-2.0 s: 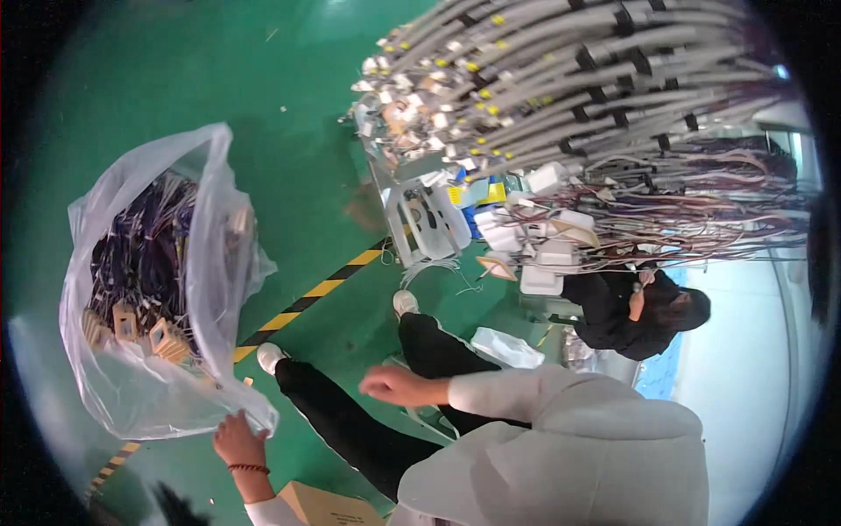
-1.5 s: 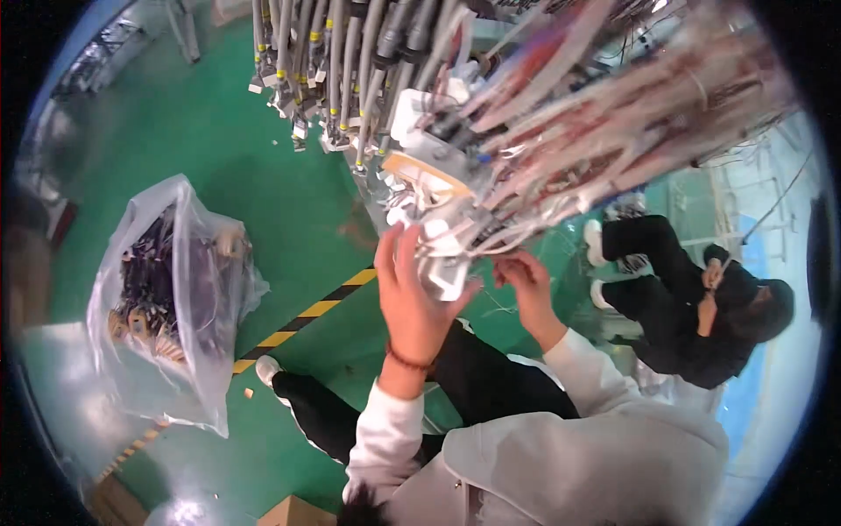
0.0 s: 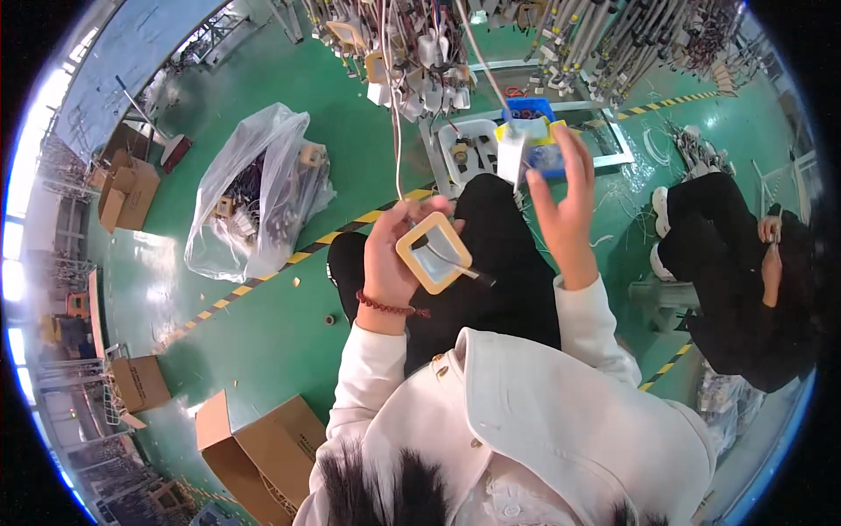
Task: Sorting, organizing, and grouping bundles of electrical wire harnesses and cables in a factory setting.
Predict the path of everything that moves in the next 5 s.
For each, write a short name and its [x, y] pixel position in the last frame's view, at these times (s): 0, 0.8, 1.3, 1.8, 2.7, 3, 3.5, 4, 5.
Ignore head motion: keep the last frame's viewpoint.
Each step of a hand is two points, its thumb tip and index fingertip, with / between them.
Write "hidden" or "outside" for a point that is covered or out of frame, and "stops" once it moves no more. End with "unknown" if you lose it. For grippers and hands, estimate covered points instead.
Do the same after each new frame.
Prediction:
wire harness with tan-rimmed white housing: [434, 252] [414, 230] [418, 219] [427, 223] [377, 231] [356, 244] [343, 237] [399, 207] [415, 239]
wire harness with tan-rimmed white housing: hidden hidden hidden hidden hidden hidden [409, 228] [446, 219] [441, 237]
left hand: [404, 204]/[421, 216] [380, 205]/[407, 191] [423, 231]/[421, 210] [435, 228]/[428, 211] [373, 226]/[373, 211] [354, 225]/[351, 213] [333, 225]/[331, 211] [392, 192]/[392, 181] [409, 236]/[425, 209]
right hand: [539, 174]/[549, 141] [444, 252]/[439, 241] [430, 252]/[421, 236] [433, 250]/[433, 242] [378, 250]/[369, 198] [376, 90]/[382, 67] [414, 186]/[406, 191] [442, 246]/[451, 163] [429, 254]/[428, 193]

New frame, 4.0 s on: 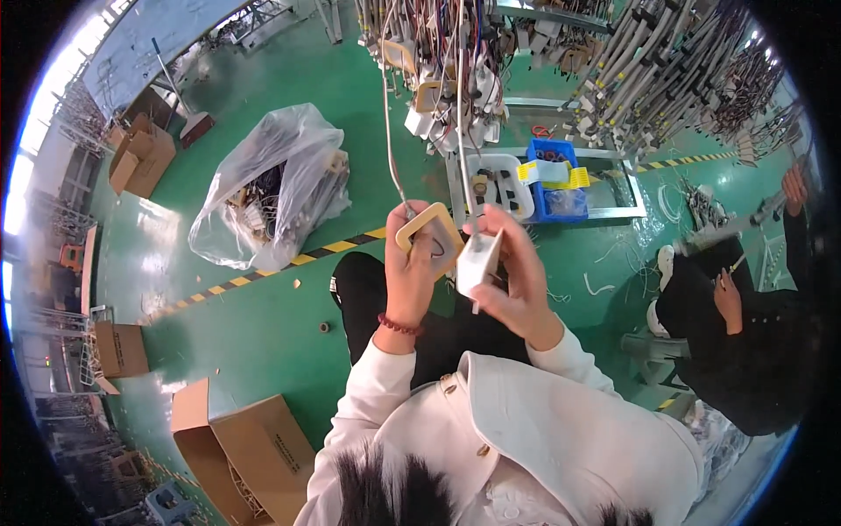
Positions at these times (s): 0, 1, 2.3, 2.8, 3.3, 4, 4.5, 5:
wire harness with tan-rimmed white housing: [430, 241] [449, 280] [440, 282] [434, 252] [444, 248] [435, 243] [437, 245] [429, 257]
wire harness with tan-rimmed white housing: [478, 263] [476, 283] [440, 309] [441, 277] [454, 268] [444, 263] [456, 255] [445, 266]
left hand: [425, 225]/[426, 213] [445, 277]/[461, 251] [443, 306]/[431, 252] [439, 272]/[432, 220] [412, 246]/[441, 216] [409, 245]/[423, 216] [471, 281]/[427, 222] [452, 278]/[420, 233]
right hand: [470, 289]/[491, 209] [464, 298]/[468, 237] [442, 243]/[436, 251] [486, 228]/[477, 211] [482, 307]/[468, 302] [472, 306]/[460, 294] [460, 281]/[456, 270] [448, 281]/[476, 268]

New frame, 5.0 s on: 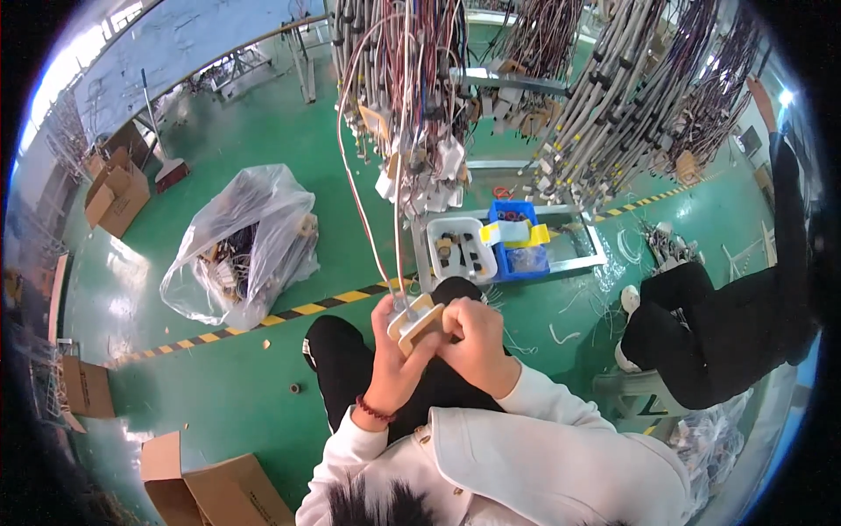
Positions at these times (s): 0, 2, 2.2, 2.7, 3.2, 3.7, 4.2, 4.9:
wire harness with tan-rimmed white housing: [406, 320] [260, 378] [270, 387] [395, 311] [409, 326] [423, 350] [410, 327] [397, 315]
wire harness with tan-rimmed white housing: [420, 327] [255, 404] [270, 410] [409, 321] [425, 333] [443, 352] [425, 332] [407, 319]
wire harness with tan-rimmed white housing: hidden hidden [455, 233] [477, 351] [444, 352] [464, 362] [446, 339] [421, 322]
left hand: [428, 338]/[397, 297] [209, 428]/[213, 355] [222, 412]/[230, 353] [403, 321]/[376, 282] [414, 346]/[402, 299] [440, 371]/[417, 319] [444, 345]/[404, 278] [395, 312]/[400, 277]
right hand: [424, 340]/[449, 328] [493, 137]/[512, 130] [467, 207]/[466, 212] [491, 307]/[480, 320] [445, 303]/[448, 314] [482, 327]/[448, 308] [476, 283]/[455, 261] [445, 364]/[436, 359]

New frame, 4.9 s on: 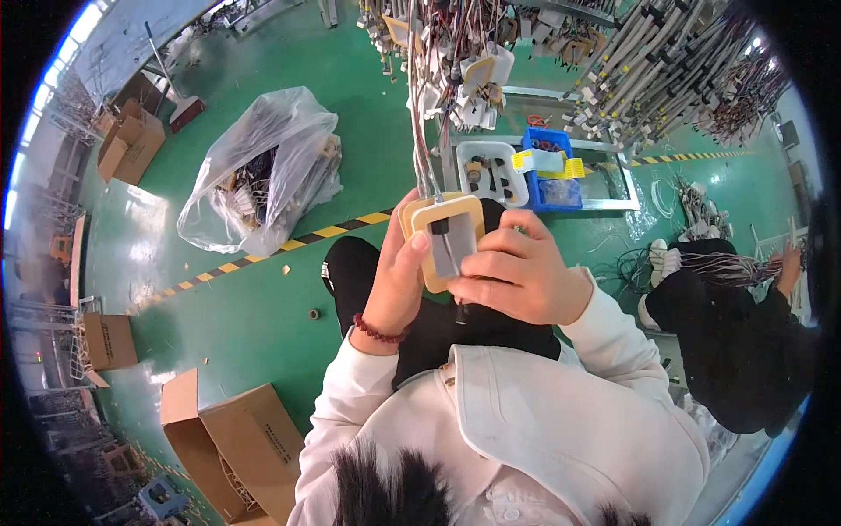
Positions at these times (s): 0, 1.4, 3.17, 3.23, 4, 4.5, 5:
wire harness with tan-rimmed white housing: [423, 234] [439, 242] [302, 305] [288, 314] [331, 238] [445, 191] [433, 228]
wire harness with tan-rimmed white housing: [435, 239] [453, 250] [299, 328] [287, 337] [339, 247] [462, 202] [456, 235]
wire harness with tan-rimmed white housing: [451, 243] [473, 257] [297, 351] [285, 361] [350, 260] [485, 216] [484, 249]
wire harness with tan-rimmed white housing: hidden hidden [477, 79] [459, 75] [543, 205] [514, 238] [517, 267]
left hand: [422, 230]/[429, 193] [481, 291]/[428, 204] [257, 307]/[289, 276] [253, 358]/[261, 285] [334, 252]/[320, 211] [453, 204]/[435, 153] [414, 237]/[438, 199]
right hand: [475, 295]/[465, 288] [474, 258]/[509, 210] [477, 64]/[492, 55] [461, 64]/[477, 54] [536, 194]/[545, 147] [475, 250]/[528, 162] [472, 285]/[509, 211]

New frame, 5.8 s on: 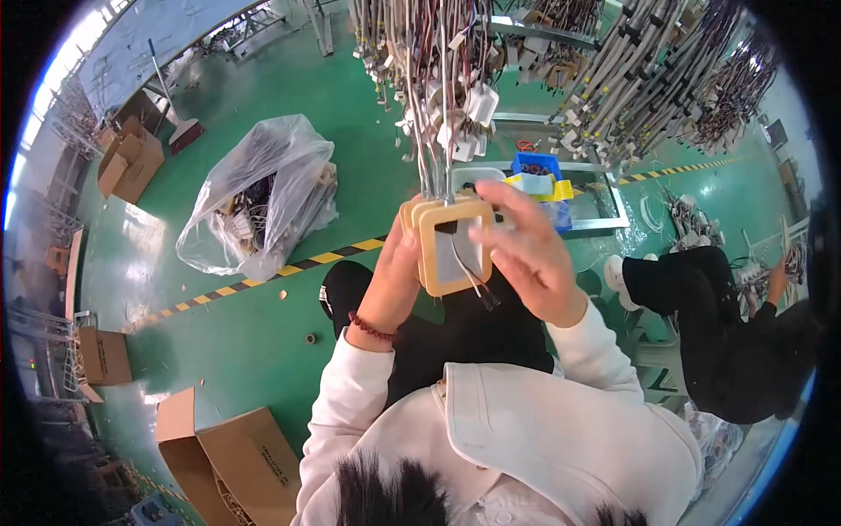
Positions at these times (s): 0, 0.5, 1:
wire harness with tan-rimmed white housing: [417, 226] [422, 227] [389, 228]
wire harness with tan-rimmed white housing: [428, 233] [430, 232] [410, 234]
left hand: [414, 225]/[431, 200] [408, 214]/[440, 206] [458, 274]/[379, 203]
right hand: [502, 254]/[475, 234] [486, 294]/[474, 292] [464, 263]/[465, 251]

